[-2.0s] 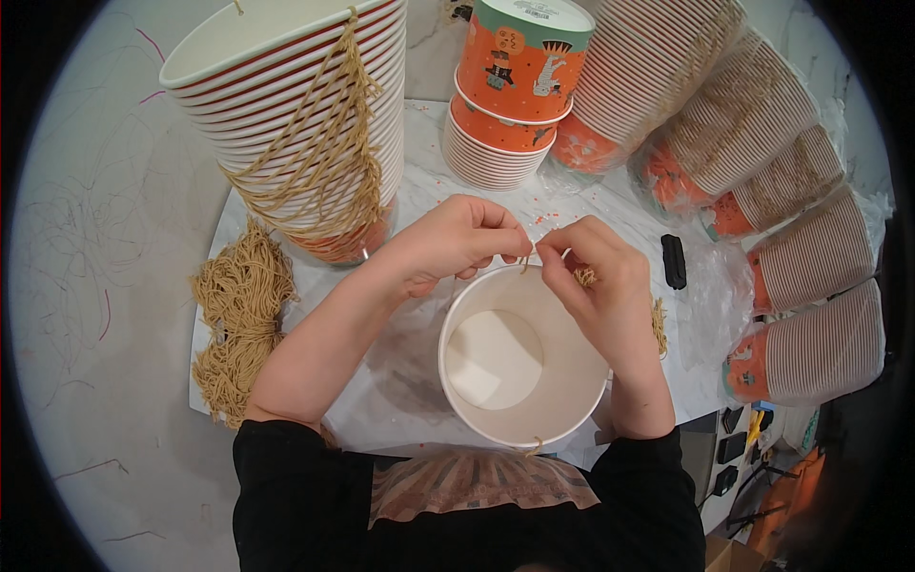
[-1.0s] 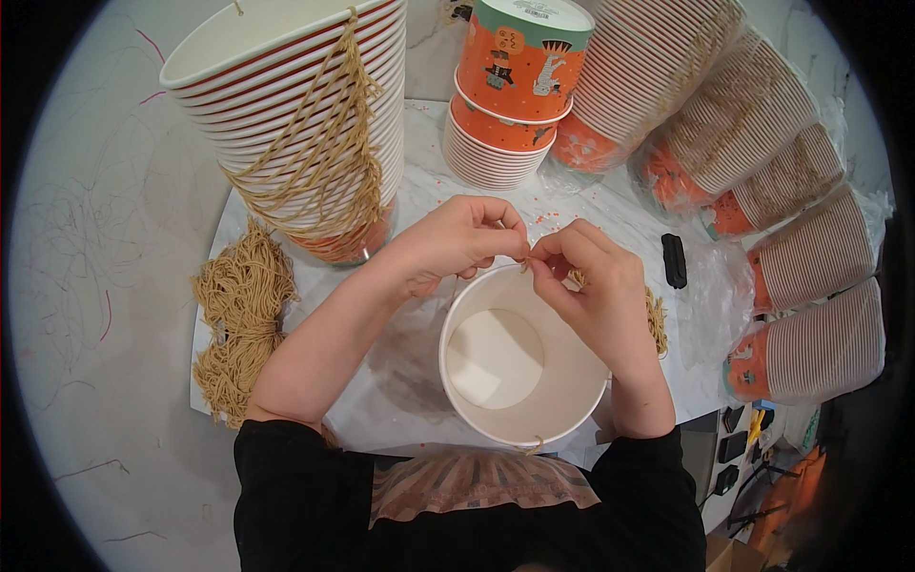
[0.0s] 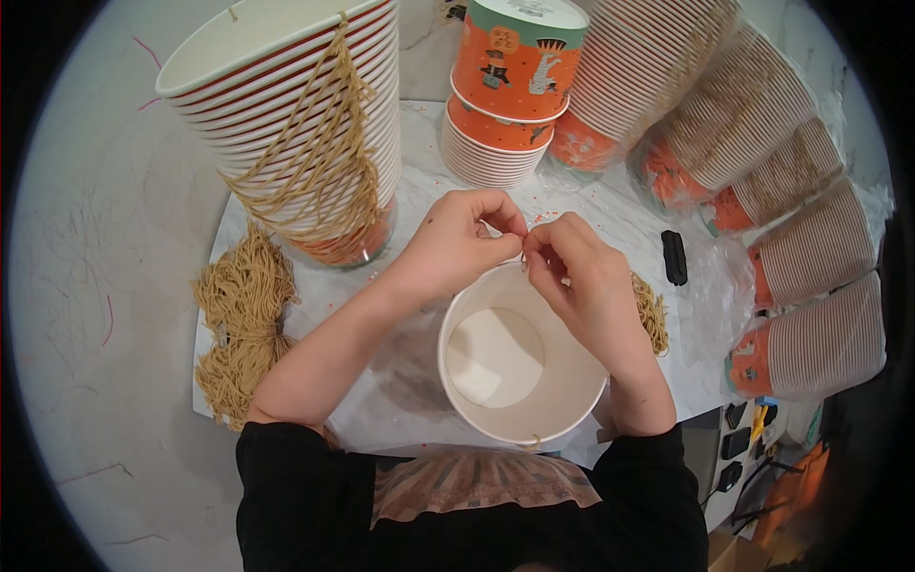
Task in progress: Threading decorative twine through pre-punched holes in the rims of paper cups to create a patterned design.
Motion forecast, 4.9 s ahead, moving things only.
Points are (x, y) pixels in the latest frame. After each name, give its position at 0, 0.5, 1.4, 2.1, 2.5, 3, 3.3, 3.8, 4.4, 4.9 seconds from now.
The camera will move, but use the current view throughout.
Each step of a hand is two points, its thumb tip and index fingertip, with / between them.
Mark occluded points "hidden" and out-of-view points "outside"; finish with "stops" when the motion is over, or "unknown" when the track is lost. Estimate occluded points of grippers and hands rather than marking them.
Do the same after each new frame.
left hand: (515, 248)/(517, 240) (513, 240)/(512, 228) (517, 228)/(518, 222) (521, 235)/(516, 230) (519, 237)/(516, 233) (516, 240)/(510, 230) (500, 246)/(504, 241) (523, 254)/(515, 251) (513, 250)/(514, 255) (509, 257)/(508, 255)
right hand: (532, 262)/(538, 250) (536, 243)/(544, 233) (540, 235)/(545, 225) (537, 235)/(540, 231) (536, 237)/(537, 240) (532, 245)/(533, 242) (533, 242)/(532, 243) (537, 257)/(537, 253) (535, 258)/(538, 255) (534, 264)/(537, 260)

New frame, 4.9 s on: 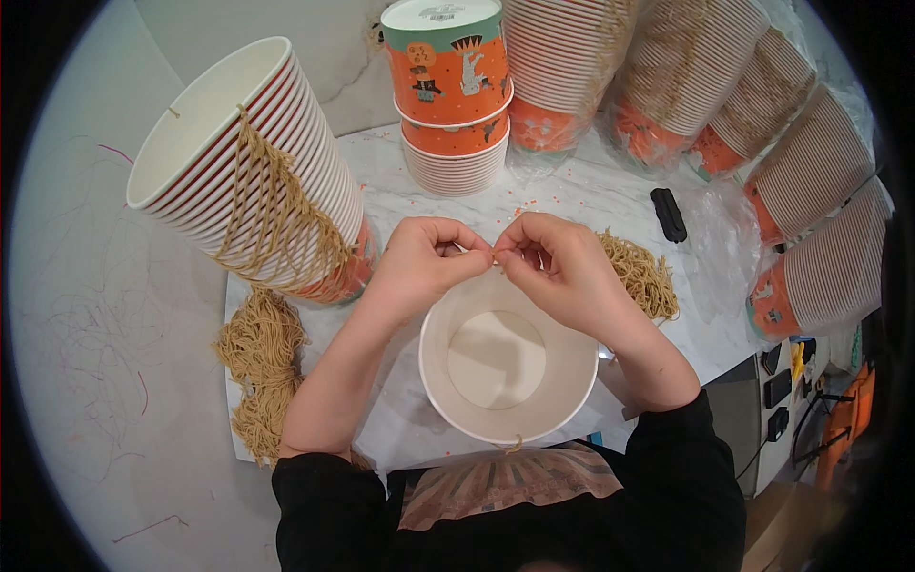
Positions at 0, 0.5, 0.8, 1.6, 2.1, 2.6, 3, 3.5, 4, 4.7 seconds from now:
orange Halloween paper cup: (508, 353) (507, 353) (506, 354) (504, 355) (504, 356) (500, 358) (501, 359) (494, 371) stops
left hand: (485, 259)/(485, 257) (483, 260)/(490, 257) (484, 259)/(491, 256) (491, 250)/(490, 257) (477, 247)/(474, 252) (476, 247)/(475, 253) (475, 249)/(475, 254) (480, 260)/(472, 267) (484, 241)/(483, 251) (455, 244)/(445, 221)
right hand: (506, 261)/(510, 256) (505, 259)/(507, 250) (506, 261)/(510, 254) (507, 262)/(511, 253) (507, 274)/(517, 263) (500, 274)/(510, 263) (509, 282)/(518, 273) (509, 295)/(516, 291) (493, 257)/(503, 258) (490, 260)/(492, 265)

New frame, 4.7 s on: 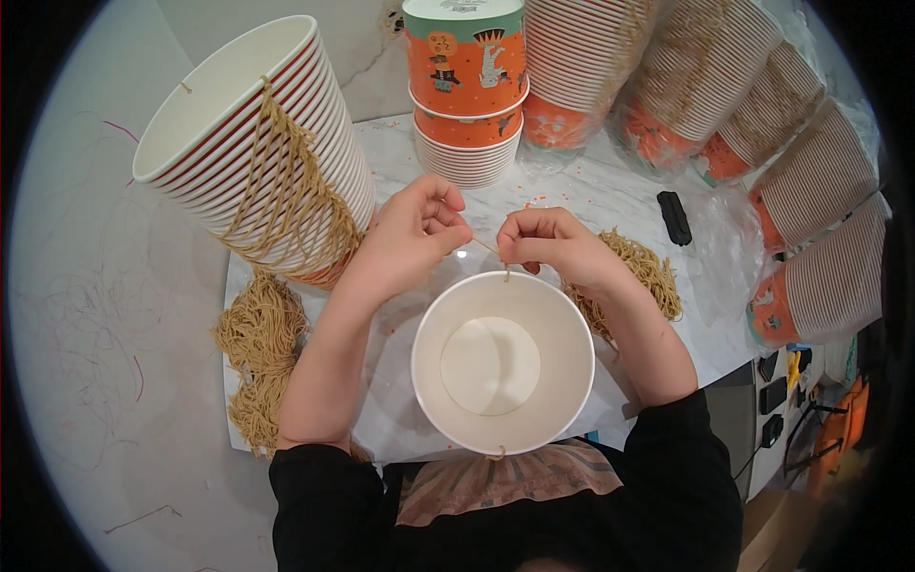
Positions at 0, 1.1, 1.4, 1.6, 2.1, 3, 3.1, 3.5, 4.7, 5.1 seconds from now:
orange Halloween paper cup: (502, 363) (502, 369) (494, 371) (494, 371) (496, 362) (167, 15) (168, 30) (156, 49) (211, 95) (210, 92)
strand of tan twine: (489, 247) (479, 273) (467, 265) (488, 272) (523, 460) outside outside (223, 83) (151, 211) (168, 210)
left hand: (467, 235)/(458, 212) (445, 261)/(446, 257) (440, 255)/(436, 246) (463, 254)/(443, 250) (469, 286)/(455, 280) (90, 254)/(93, 166) (127, 217)/(121, 141) (285, 175)/(212, 128) (124, 187)/(157, 178) (153, 176)/(174, 189)
right hand: (502, 252)/(503, 257) (508, 269)/(501, 271) (538, 270)/(542, 274) (574, 465)/(544, 437) (557, 466)/(559, 434) outside outside outside (318, 41)/(303, 40) (343, 35)/(311, 37)

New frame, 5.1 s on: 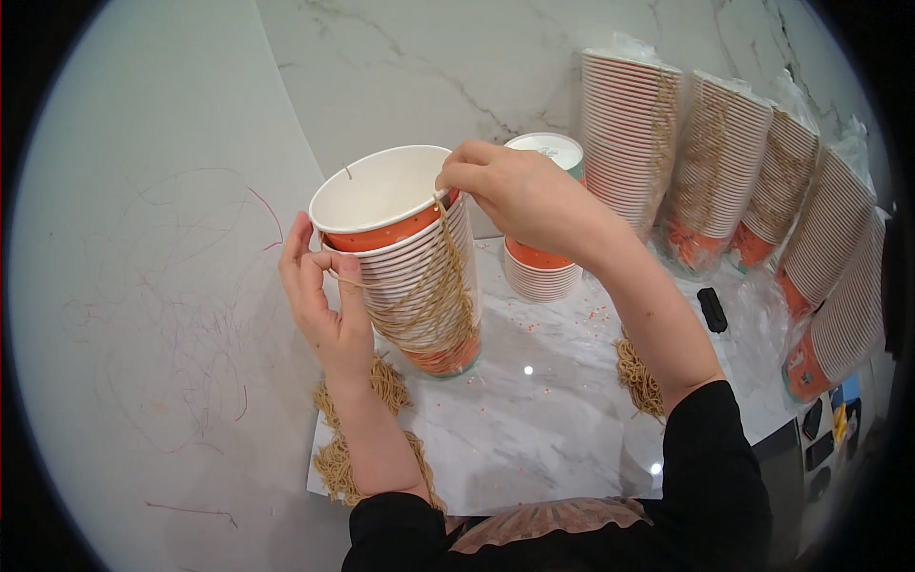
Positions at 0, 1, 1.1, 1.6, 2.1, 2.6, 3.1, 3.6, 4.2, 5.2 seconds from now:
orange Halloween paper cup: (550, 179) (550, 179) (550, 179) (550, 179) (550, 179) (550, 179) (542, 196) (542, 165) (610, 228) (594, 344)
strand of tan twine: (346, 282) (316, 275) (329, 281) (349, 291) (350, 287) (338, 287) hidden hidden hidden hidden
left hand: (343, 255)/(349, 268) (334, 297)/(325, 309) (320, 281)/(316, 281) (320, 261)/(327, 259) (336, 257)/(323, 230) (326, 281)/(328, 252) (278, 255)/(296, 241) (360, 247)/(305, 217) (548, 327)/(531, 283) (554, 365)/(553, 348)
right hand: (475, 190)/(452, 187) (482, 214)/(446, 182) (484, 216)/(445, 185) (488, 215)/(445, 186) (490, 217)/(444, 186) (490, 218)/(446, 187) (526, 171)/(516, 144) (540, 141)/(537, 130) (664, 286)/(671, 276) (616, 419)/(620, 400)

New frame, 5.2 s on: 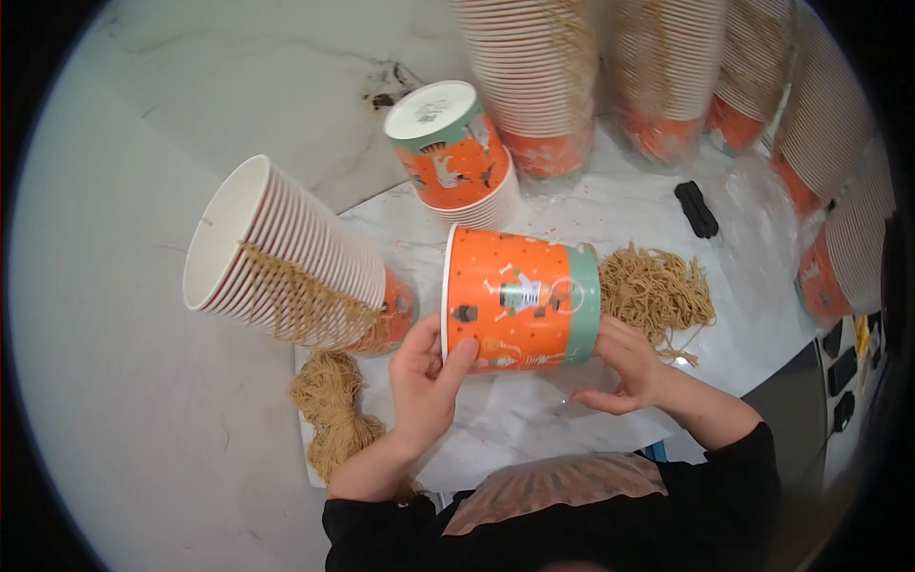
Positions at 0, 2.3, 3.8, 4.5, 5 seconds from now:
orange Halloween paper cup: (519, 302) (500, 348) stops
strand of tan twine: hidden (639, 254) (607, 396) (623, 402) (582, 439)
loose pile of tan twine: (653, 292) (615, 292) stops
left hand: (466, 343)/(466, 318) (613, 415)/(621, 398) (601, 407)/(609, 377) (602, 432)/(603, 402) (571, 463)/(579, 442)
right hand: (576, 378)/(575, 358) (653, 244)/(660, 238) (616, 406)/(622, 402) (648, 410)/(646, 407) (587, 461)/(583, 456)

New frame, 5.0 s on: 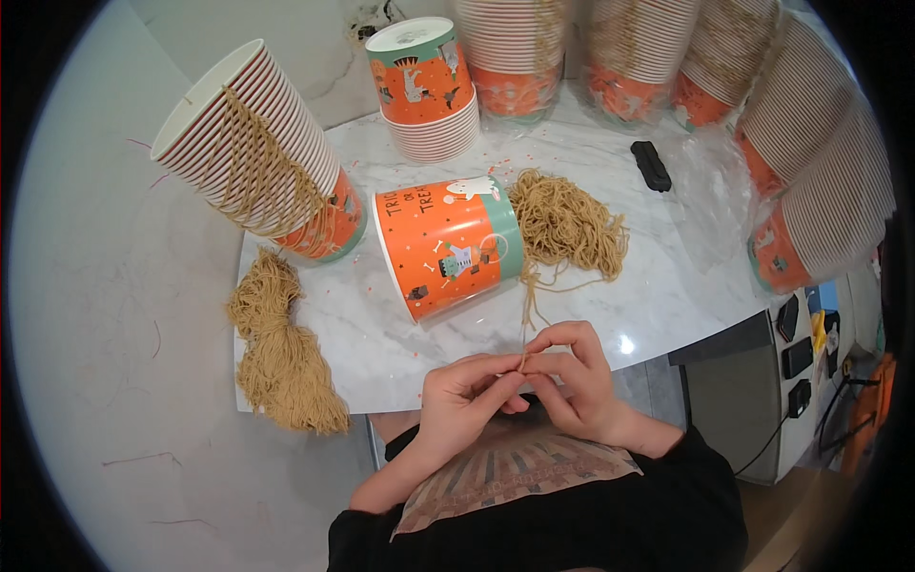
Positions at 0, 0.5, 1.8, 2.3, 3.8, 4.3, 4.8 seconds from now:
orange Halloween paper cup: (448, 245) (448, 245) (448, 245) (448, 245) (451, 232) (461, 203) (458, 207)
strand of tan twine: (525, 350) (506, 345) (512, 328) (536, 330) (481, 284) (499, 301) (485, 295)
left hand: (513, 379)/(521, 356) (486, 379)/(495, 362) (507, 399)/(510, 378) (517, 385)/(518, 375) (438, 308)/(423, 280) (460, 260)/(449, 222) (471, 280)/(456, 240)
right hand: (530, 377)/(526, 365) (518, 390)/(504, 370) (518, 409)/(501, 372) (540, 385)/(537, 377) (519, 302)/(519, 290) (464, 236)/(468, 220) (475, 251)/(477, 235)

